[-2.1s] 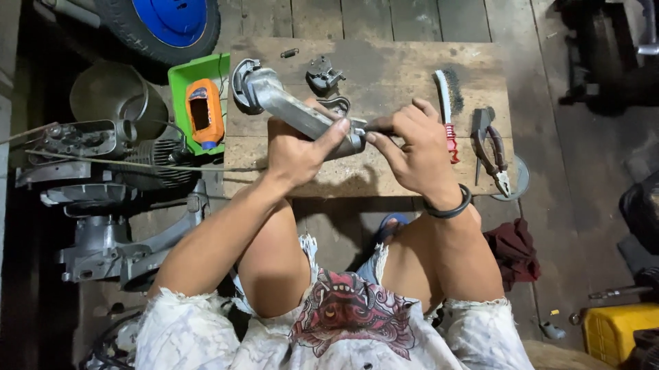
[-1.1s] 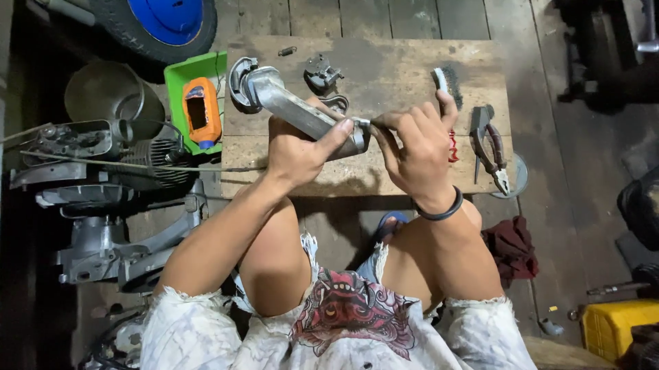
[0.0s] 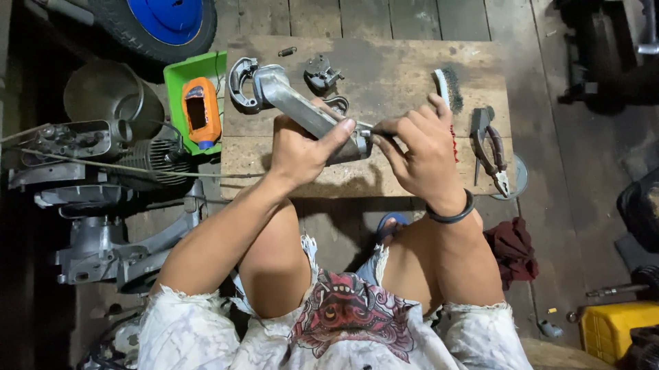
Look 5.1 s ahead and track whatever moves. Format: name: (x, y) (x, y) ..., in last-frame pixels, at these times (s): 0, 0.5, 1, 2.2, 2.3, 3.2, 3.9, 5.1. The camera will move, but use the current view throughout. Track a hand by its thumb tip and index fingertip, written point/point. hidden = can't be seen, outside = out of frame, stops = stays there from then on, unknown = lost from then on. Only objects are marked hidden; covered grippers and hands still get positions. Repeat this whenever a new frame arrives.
small thin metal hand tool: (379, 133) (383, 135) (383, 135) (383, 135) (382, 131) (379, 127) (386, 131) (399, 108)
left hand: (355, 126)/(344, 124) (360, 131)/(348, 128) (364, 131)/(355, 126) (360, 128)/(349, 125) (362, 129)/(350, 127) (357, 121)/(345, 120) (372, 137)/(356, 129) (345, 111)/(337, 110)
right hand: (372, 135)/(377, 131) (377, 136)/(378, 132) (376, 138)/(376, 132) (375, 137)/(377, 131) (377, 132)/(378, 128) (371, 131)/(376, 124) (381, 134)/(382, 128) (400, 113)/(408, 80)

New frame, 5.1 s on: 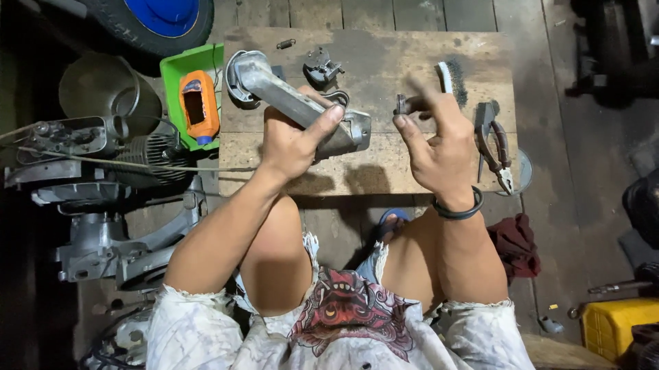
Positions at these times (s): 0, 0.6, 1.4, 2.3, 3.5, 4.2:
gray cast metal arm with shaft: (299, 107) (311, 107) (317, 101) (316, 101) (315, 101) (310, 118)
small thin metal hand tool: (399, 107) (390, 134) (394, 138) (388, 136) (383, 143) (397, 125)
left hand: (344, 110)/(335, 108) (359, 117)/(347, 117) (355, 114)/(342, 121) (358, 115)/(345, 121) (356, 114)/(340, 123) (362, 120)/(351, 115)
right hand: (401, 112)/(409, 78) (378, 137)/(379, 130) (382, 134)/(383, 132) (375, 136)/(377, 132) (374, 141)/(376, 135) (401, 127)/(399, 120)

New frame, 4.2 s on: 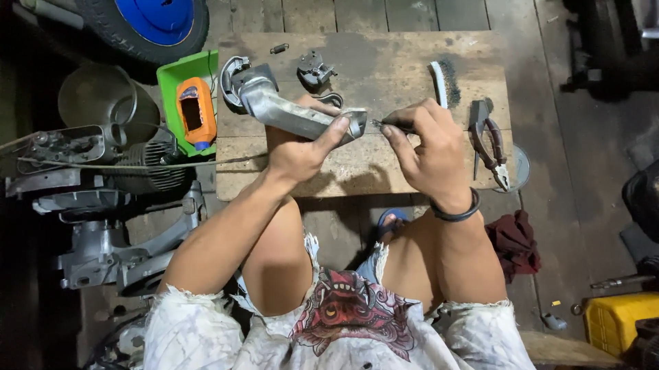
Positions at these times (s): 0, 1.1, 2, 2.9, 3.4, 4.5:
gray cast metal arm with shaft: (301, 120) (301, 127) (304, 124) (299, 113) (288, 108) (267, 107)
small thin metal hand tool: (387, 124) (390, 120) (385, 120) (389, 114) (388, 115) (358, 125)
left hand: (351, 121)/(342, 116) (356, 127)/(343, 121) (362, 125)/(348, 123) (356, 118)/(345, 115) (334, 105)/(327, 110) (303, 99)/(301, 102)
right hand: (391, 126)/(389, 120) (385, 118)/(389, 114) (373, 122)/(383, 118) (377, 113)/(383, 107) (375, 111)/(379, 107) (352, 130)/(358, 128)

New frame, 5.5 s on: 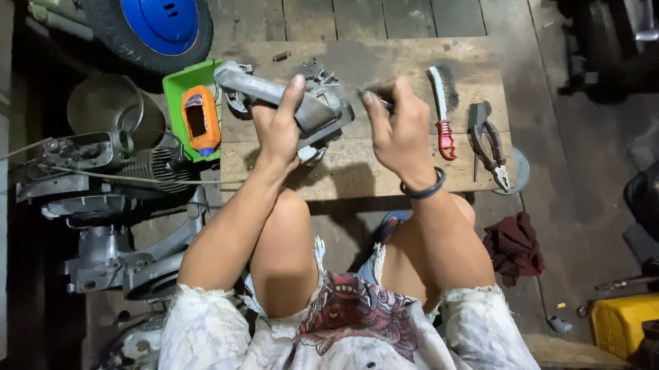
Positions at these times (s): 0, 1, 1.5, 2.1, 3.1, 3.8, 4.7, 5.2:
gray cast metal arm with shaft: (282, 97) (296, 96) (293, 97) (288, 104) (283, 102) (267, 103) (270, 108) (292, 143)
small thin metal hand tool: (379, 100) (381, 116) (376, 122) (368, 120) (371, 122) (387, 99) (397, 111) (382, 130)
left hand: (306, 83)/(297, 92) (324, 89)/(320, 99) (328, 90)/(321, 98) (326, 96)/(320, 99) (319, 91)/(313, 98) (274, 85)/(284, 89) (302, 98)/(302, 97) (346, 133)/(333, 119)
right hand: (367, 94)/(369, 96) (373, 119)/(377, 115) (373, 128)/(377, 125) (364, 127)/(369, 124) (367, 123)/(374, 129) (389, 99)/(385, 95) (383, 107)/(385, 100) (368, 128)/(371, 121)

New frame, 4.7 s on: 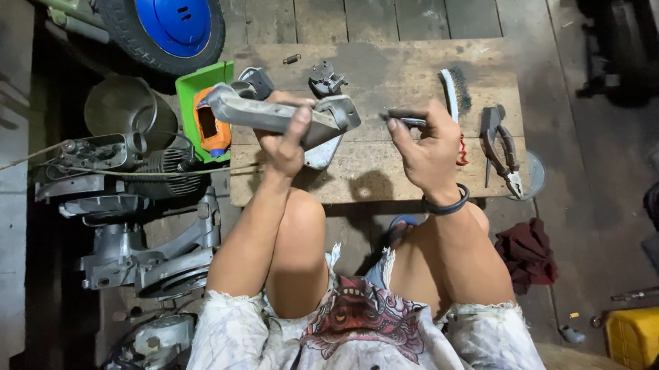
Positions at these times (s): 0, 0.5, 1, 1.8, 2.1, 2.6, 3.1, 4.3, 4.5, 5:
gray cast metal arm with shaft: (278, 117) (299, 152) (313, 167) (320, 174) (321, 174) (318, 169) (306, 145) (314, 120) (312, 118) (307, 115)
small thin metal hand tool: (405, 121) (390, 140) (400, 129) (398, 131) (401, 130) (394, 133) (398, 134) (382, 129) (386, 131) (393, 119)
left hand: (309, 107)/(310, 106) (353, 143)/(341, 128) (361, 159)/(350, 138) (365, 165)/(354, 141) (358, 169)/(356, 141) (363, 165)/(353, 136) (355, 145)/(345, 127) (354, 122)/(346, 123) (351, 120)/(343, 122) (345, 117)/(338, 123)
right hand: (391, 117)/(393, 110) (375, 138)/(378, 131) (393, 129)/(397, 130) (393, 130)/(395, 129) (395, 128)/(396, 122) (388, 132)/(393, 131) (385, 129)/(386, 123) (387, 118)/(375, 117) (385, 126)/(374, 124) (393, 115)/(384, 114)

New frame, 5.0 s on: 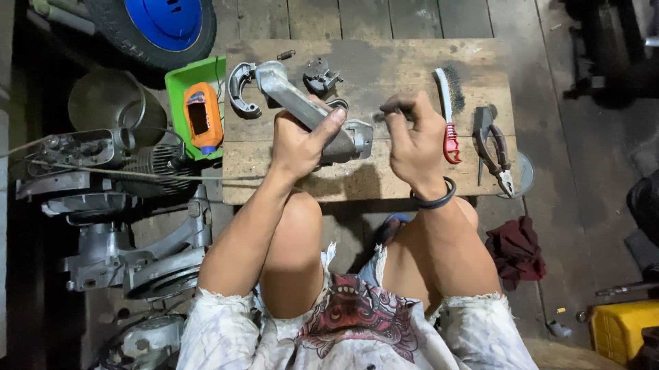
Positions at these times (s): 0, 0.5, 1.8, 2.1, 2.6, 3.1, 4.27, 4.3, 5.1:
gray cast metal arm with shaft: (305, 109) (305, 109) (315, 113) stops
small thin metal hand tool: (391, 114) (392, 114) (384, 132) (383, 135) (382, 135) (380, 130) (375, 124) (375, 124) (381, 129)
left hand: (343, 111)/(336, 118) (342, 114)/(335, 121) (354, 117)/(341, 121) (353, 118)/(341, 120) (350, 114)/(338, 120) (355, 116)/(341, 122) stops
right hand: (391, 111)/(382, 109) (394, 109)/(381, 108) (376, 135)/(379, 129) (375, 139)/(379, 134) (375, 137)/(380, 133) (377, 132)/(380, 130) (374, 129)/(381, 127) (374, 129)/(381, 127) (376, 134)/(386, 132)

